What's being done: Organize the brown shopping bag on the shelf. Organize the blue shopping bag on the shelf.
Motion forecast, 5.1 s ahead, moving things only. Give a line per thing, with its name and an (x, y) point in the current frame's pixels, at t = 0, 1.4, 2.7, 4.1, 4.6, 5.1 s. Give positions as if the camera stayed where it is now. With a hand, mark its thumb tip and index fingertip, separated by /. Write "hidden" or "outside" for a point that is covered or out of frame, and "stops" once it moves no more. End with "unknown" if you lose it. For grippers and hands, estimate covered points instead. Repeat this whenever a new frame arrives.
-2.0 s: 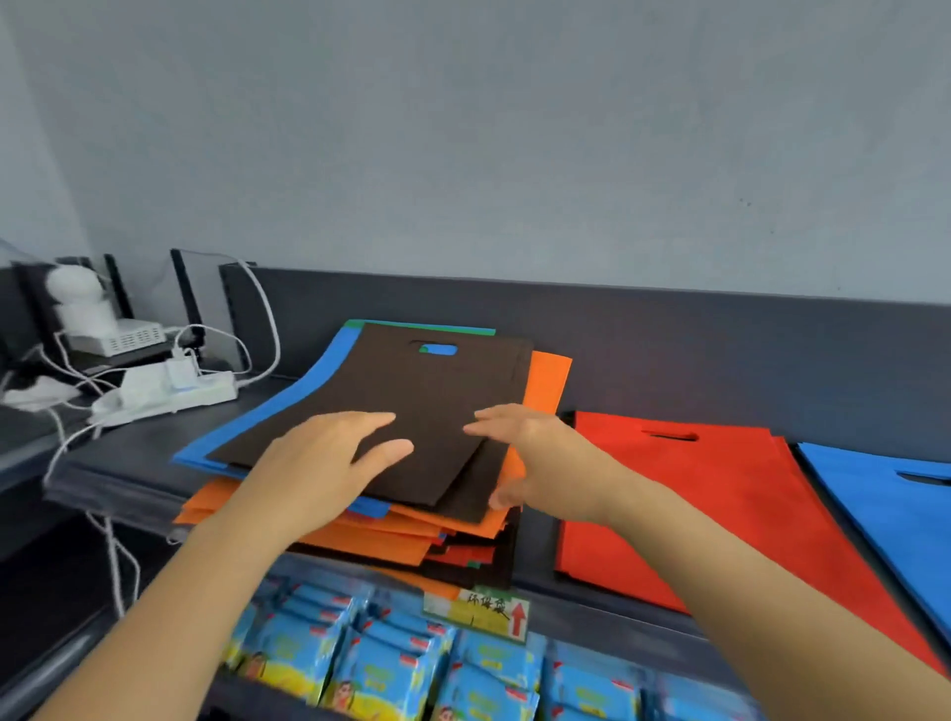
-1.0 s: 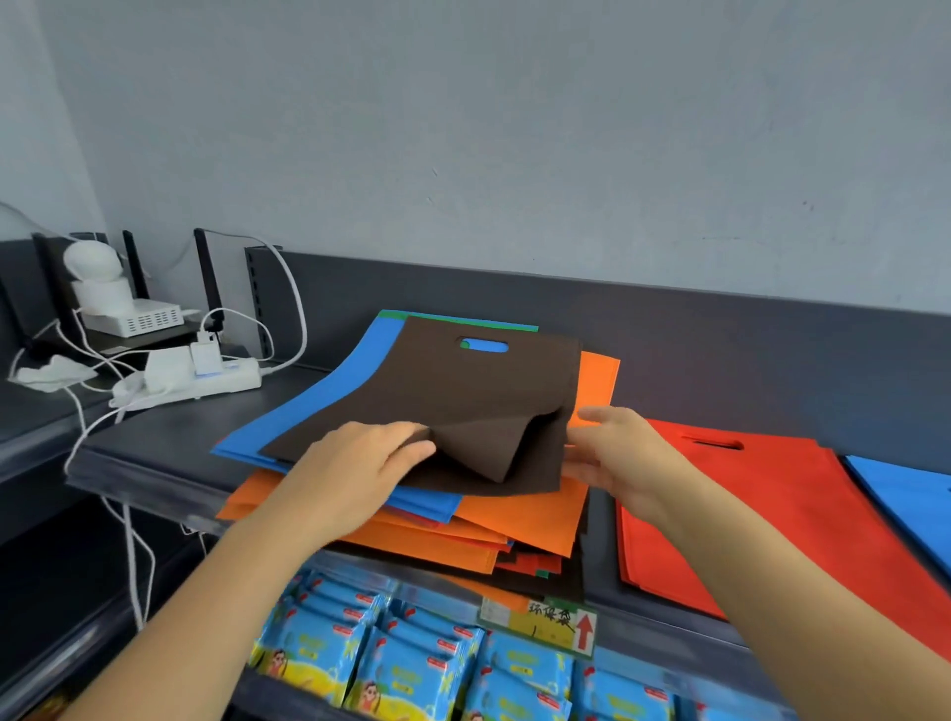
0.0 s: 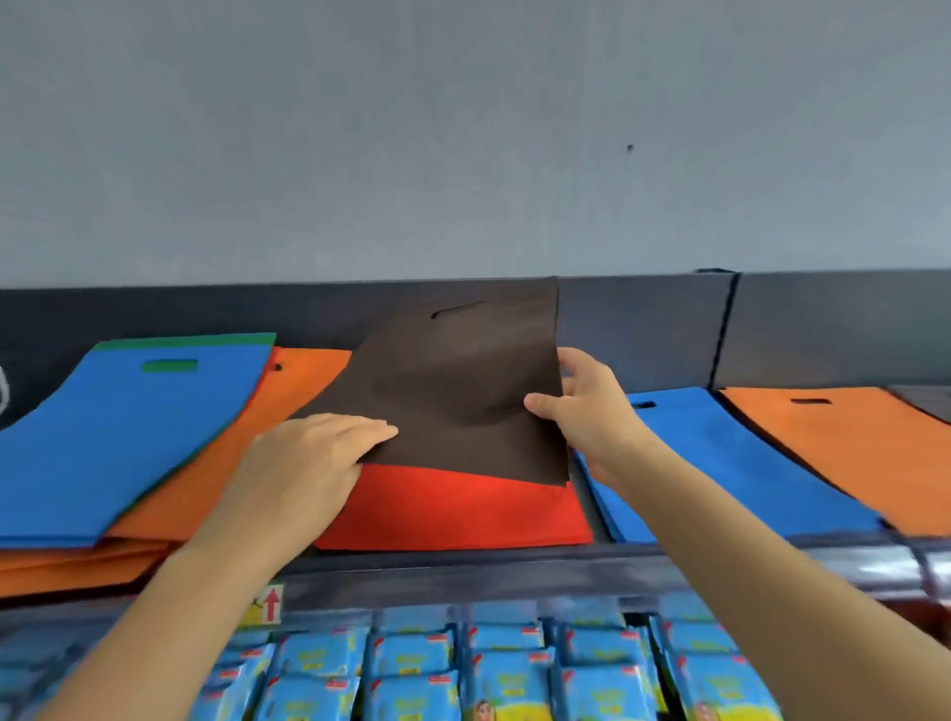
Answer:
brown shopping bags: (458, 389) outside outside stops
blue shopping bag: (126, 431) (126, 431) (126, 431) (126, 431) (166, 429) (189, 429)
left hand: (341, 473)/(388, 438) outside outside (70, 521)/(60, 464) (59, 477)/outside (40, 460)/outside
right hand: (530, 403)/(522, 359) outside outside (193, 462)/(128, 431) (153, 455)/(199, 448) (156, 458)/(164, 462)

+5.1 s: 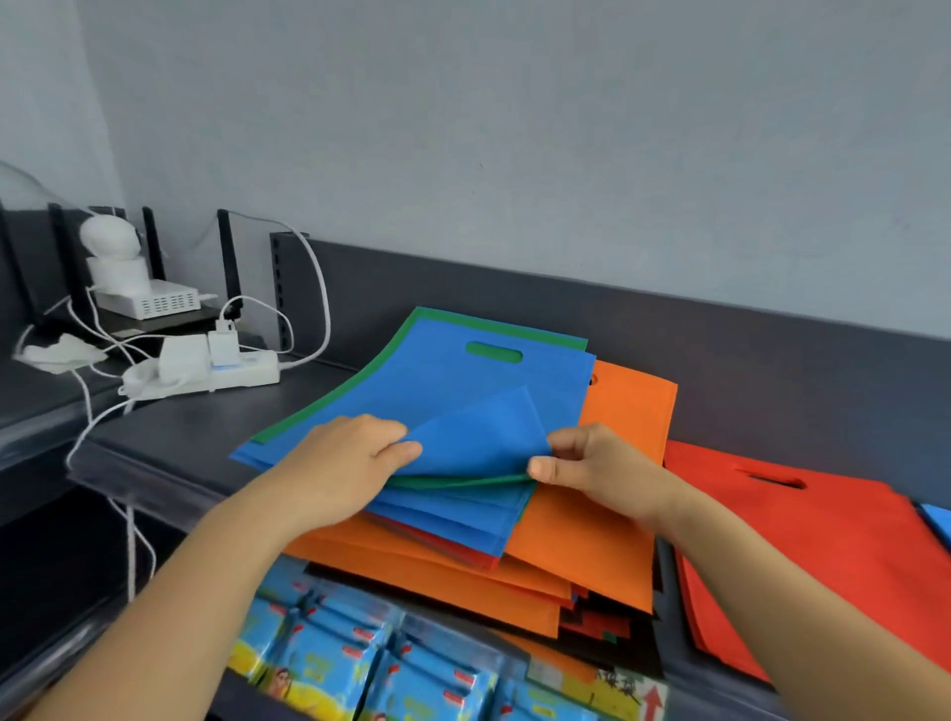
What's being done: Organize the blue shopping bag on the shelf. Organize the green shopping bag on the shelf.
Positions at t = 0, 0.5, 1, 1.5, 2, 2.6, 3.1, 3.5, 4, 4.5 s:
blue shopping bag: (453, 409) (448, 402) (520, 423) outside outside outside stops
green shopping bag: (498, 327) (498, 327) (498, 327) (498, 327) (498, 327) (498, 327) (498, 327) (449, 391) (469, 381) (614, 429)
left hand: (418, 436)/(371, 457) (399, 419)/(355, 446) (522, 499)/(518, 510) outside outside (943, 595)/(854, 547) (411, 461)/(403, 439) (447, 506)/(415, 450) (403, 429)/(380, 454) (550, 509)/(588, 493)
right hand: (518, 467)/(515, 470) (536, 438)/(554, 378) (627, 492)/(630, 432) outside outside outside/(939, 540) (570, 487)/(499, 434) (512, 474)/(529, 487) (600, 394)/(589, 439) (777, 545)/(755, 505)

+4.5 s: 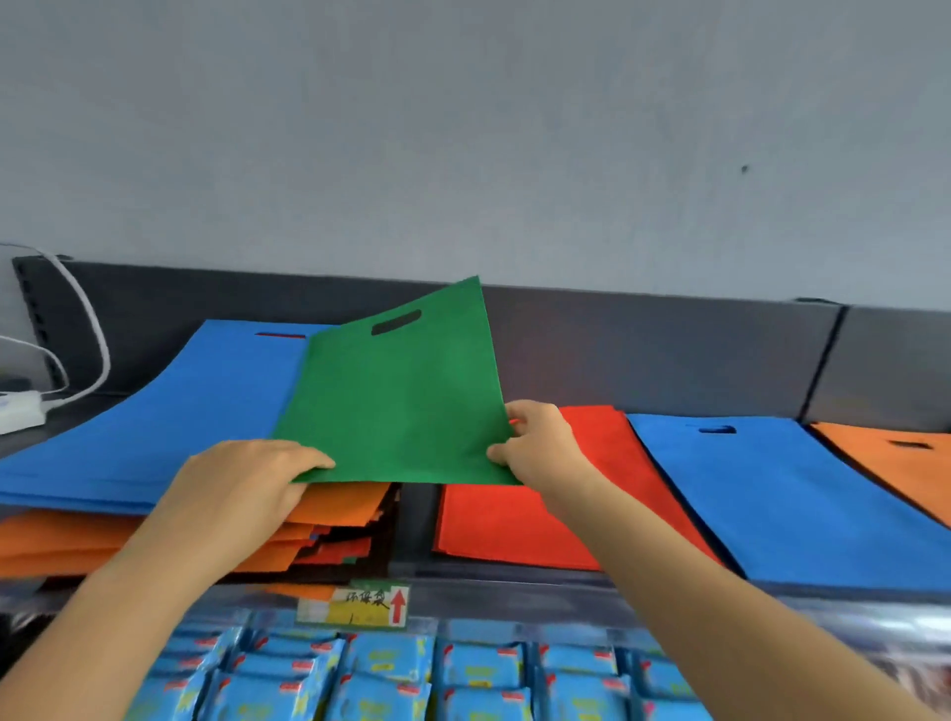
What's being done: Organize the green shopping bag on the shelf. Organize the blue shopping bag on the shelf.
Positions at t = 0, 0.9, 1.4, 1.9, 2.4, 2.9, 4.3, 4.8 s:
green shopping bag: (401, 401) outside outside outside outside outside stops
blue shopping bags: (171, 416) (171, 416) (171, 416) (171, 416) (171, 416) (171, 416) (171, 416) (235, 405)
left hand: (305, 472)/(341, 452) outside outside outside outside outside (243, 595)/(220, 519) (183, 459)/(181, 421)
right hand: (494, 460)/(481, 434) outside outside outside outside outside (335, 447)/(297, 420) (268, 465)/(314, 454)

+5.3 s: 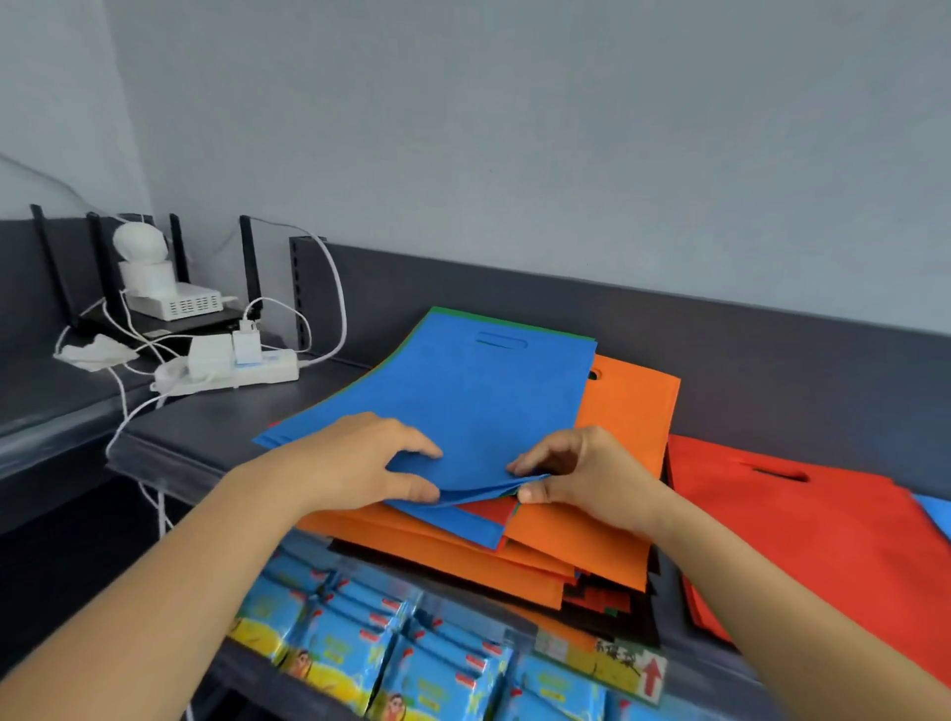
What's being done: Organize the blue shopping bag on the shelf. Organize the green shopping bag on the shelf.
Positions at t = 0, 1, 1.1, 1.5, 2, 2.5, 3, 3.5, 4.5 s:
blue shopping bags: (461, 401) (455, 396) (457, 395) (491, 403) (655, 422) outside outside stops
green shopping bag: (513, 323) (513, 323) (513, 323) (513, 323) (513, 323) (513, 323) (513, 323) (513, 323) (454, 394)
left hand: (440, 488)/(448, 446) (435, 458)/(431, 458) (420, 444)/(403, 448) (447, 463)/(443, 464) (587, 484)/(639, 493) outside outside outside/(910, 556) (446, 487)/(428, 445)
right hand: (516, 498)/(513, 474) (514, 417)/(520, 417) (518, 413)/(534, 422) (551, 461)/(545, 446) (803, 515)/(808, 475) outside outside outside (516, 451)/(516, 455)

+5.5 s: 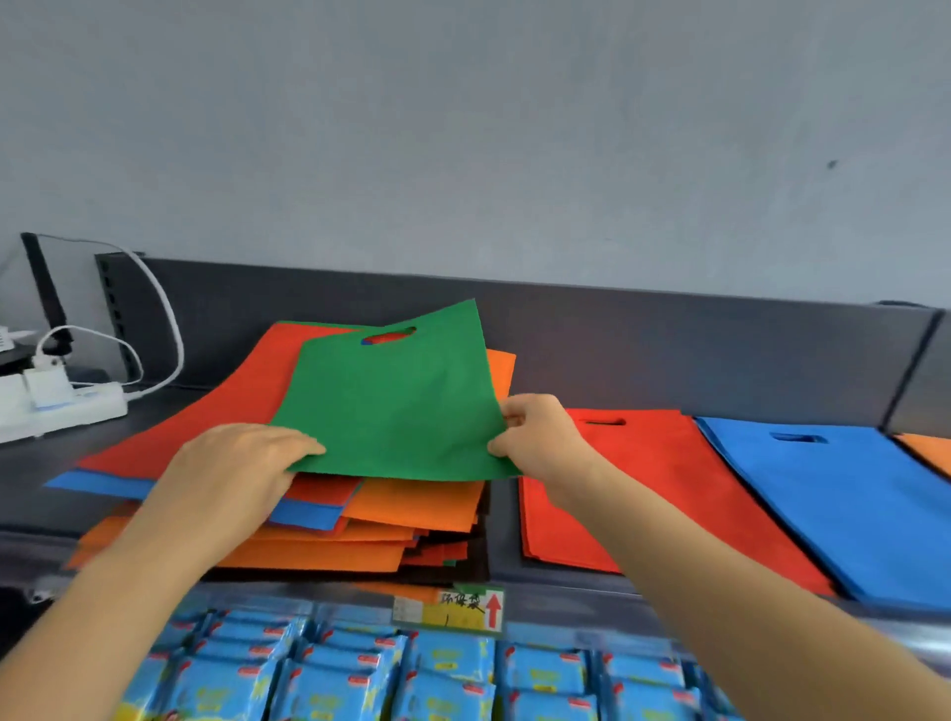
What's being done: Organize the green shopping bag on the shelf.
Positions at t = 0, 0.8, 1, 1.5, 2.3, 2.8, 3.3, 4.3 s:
green shopping bag: (398, 404) outside outside outside outside outside outside hidden
left hand: (268, 483)/(305, 462) outside outside outside outside outside outside outside
right hand: (498, 452)/(477, 429) outside outside outside outside outside outside outside

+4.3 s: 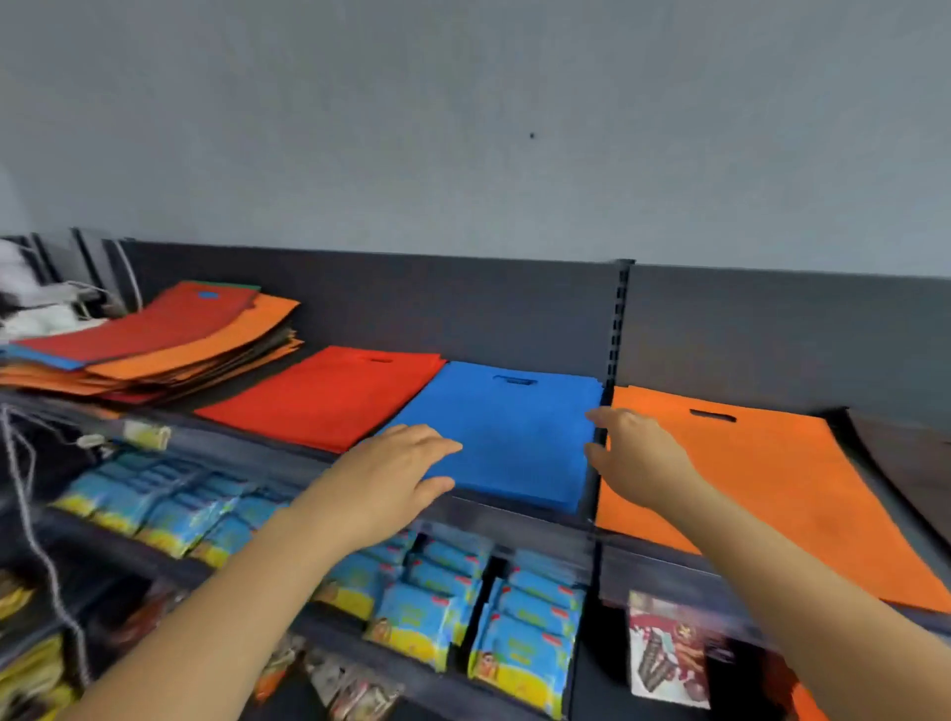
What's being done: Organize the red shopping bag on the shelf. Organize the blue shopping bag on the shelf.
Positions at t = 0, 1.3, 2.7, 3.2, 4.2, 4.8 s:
red shopping bag: (149, 323) (149, 323) (331, 387) stops
blue shopping bags: (45, 357) (45, 357) (45, 357) (45, 357) (45, 316) (19, 320)
left hand: (462, 472)/(471, 430) (17, 354)/(34, 328) (264, 412)/(289, 416) (194, 360)/(223, 352) (60, 332)/(28, 345) (33, 329)/outside
right hand: (589, 438)/(589, 403) (125, 358)/(106, 340) (338, 402)/(364, 384) (295, 371)/(313, 346) (106, 318)/(109, 334) (41, 384)/(46, 369)

